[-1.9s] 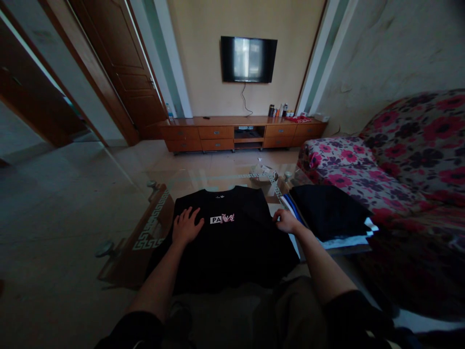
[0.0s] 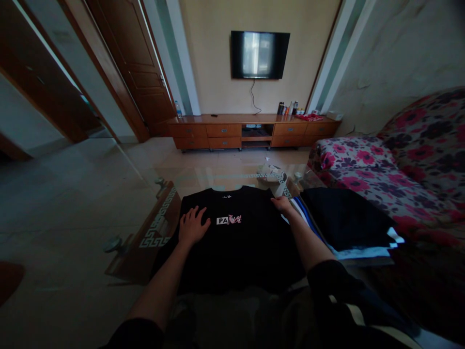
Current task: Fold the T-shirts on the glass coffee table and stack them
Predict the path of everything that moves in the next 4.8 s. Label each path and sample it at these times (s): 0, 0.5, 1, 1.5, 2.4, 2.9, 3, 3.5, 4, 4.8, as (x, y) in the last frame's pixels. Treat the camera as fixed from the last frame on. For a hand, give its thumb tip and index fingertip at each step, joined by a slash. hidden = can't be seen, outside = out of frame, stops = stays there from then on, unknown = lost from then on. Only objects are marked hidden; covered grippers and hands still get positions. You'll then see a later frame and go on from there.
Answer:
right hand: (270, 200)/(271, 203) (270, 201)/(273, 198) (254, 207)/(256, 204) (251, 206)/(253, 208) (269, 210)/(274, 212) unknown

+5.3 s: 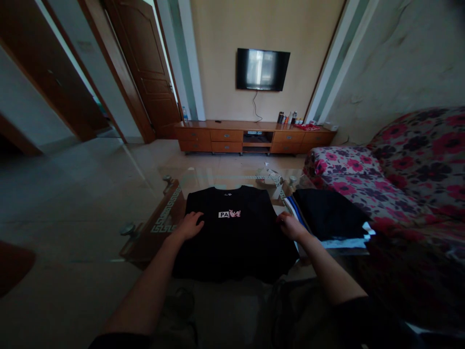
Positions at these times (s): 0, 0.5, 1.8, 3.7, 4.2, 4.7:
black T-shirt with white and pink chest logo: (232, 234) (233, 235) (232, 235) (236, 225) stops
left hand: (203, 222)/(203, 216) (192, 239)/(192, 231) (201, 247)/(195, 228) (183, 257)/(181, 248) (184, 250)/(183, 249) (182, 227)/(181, 222)
right hand: (284, 225)/(277, 222) (279, 228)/(277, 229) (267, 239)/(272, 223) (292, 246)/(297, 241) (281, 225)/(283, 231) (288, 219)/(287, 222)

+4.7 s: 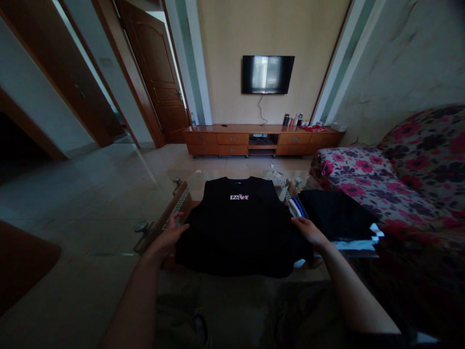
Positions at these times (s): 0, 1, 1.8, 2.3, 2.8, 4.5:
black T-shirt with white and pink chest logo: (241, 224) (241, 216) (242, 212) (241, 211) (241, 211) (242, 237)
left hand: (190, 224)/(189, 220) (195, 225)/(202, 213) (192, 223)/(201, 213) (194, 225)/(199, 216) (193, 218)/(194, 214) (159, 244)/(162, 243)
right hand: (291, 218)/(290, 221) (296, 219)/(291, 208) (302, 210)/(302, 209) (293, 225)/(290, 217) (301, 212)/(300, 212) (323, 243)/(318, 241)

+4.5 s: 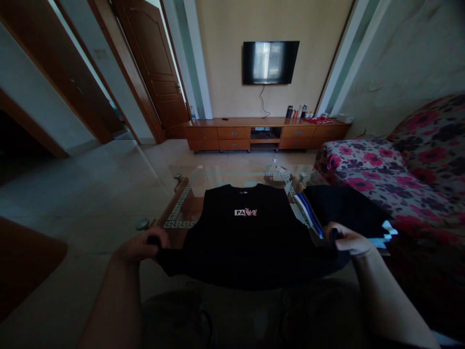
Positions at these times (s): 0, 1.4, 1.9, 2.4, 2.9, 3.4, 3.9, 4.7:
black T-shirt with white and pink chest logo: (247, 238) (247, 229) (247, 229) (247, 225) (247, 224) (241, 219) stops
left hand: (158, 247)/(162, 244) (197, 232)/(193, 236) unknown
right hand: (336, 245)/(328, 241) (300, 224)/(302, 224) (299, 235)/(307, 234) (301, 230)/(306, 220) (272, 232)/(279, 220) (240, 224)/(241, 214) (238, 231)/(240, 218) (280, 219)/(287, 216)

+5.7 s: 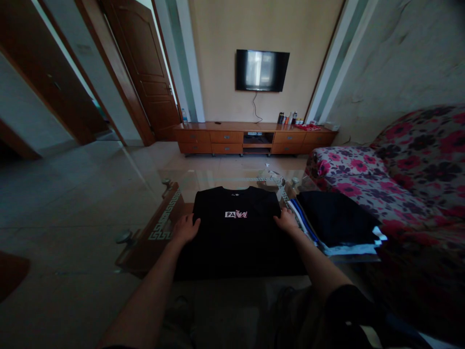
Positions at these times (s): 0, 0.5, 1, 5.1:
left hand: (198, 220)/(192, 216) (196, 202)/(198, 199) (204, 199)/(199, 186) (183, 244)/(180, 244)
right hand: (275, 218)/(281, 210) (270, 200)/(273, 196) (266, 198)/(271, 192) (290, 240)/(295, 242)

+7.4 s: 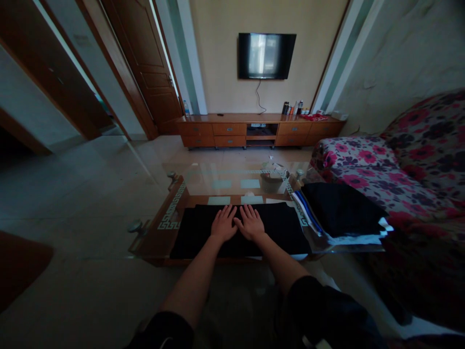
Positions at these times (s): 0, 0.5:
left hand: (237, 222)/(236, 208) (210, 217)/(205, 206)
right hand: (237, 219)/(242, 207) (270, 212)/(276, 203)

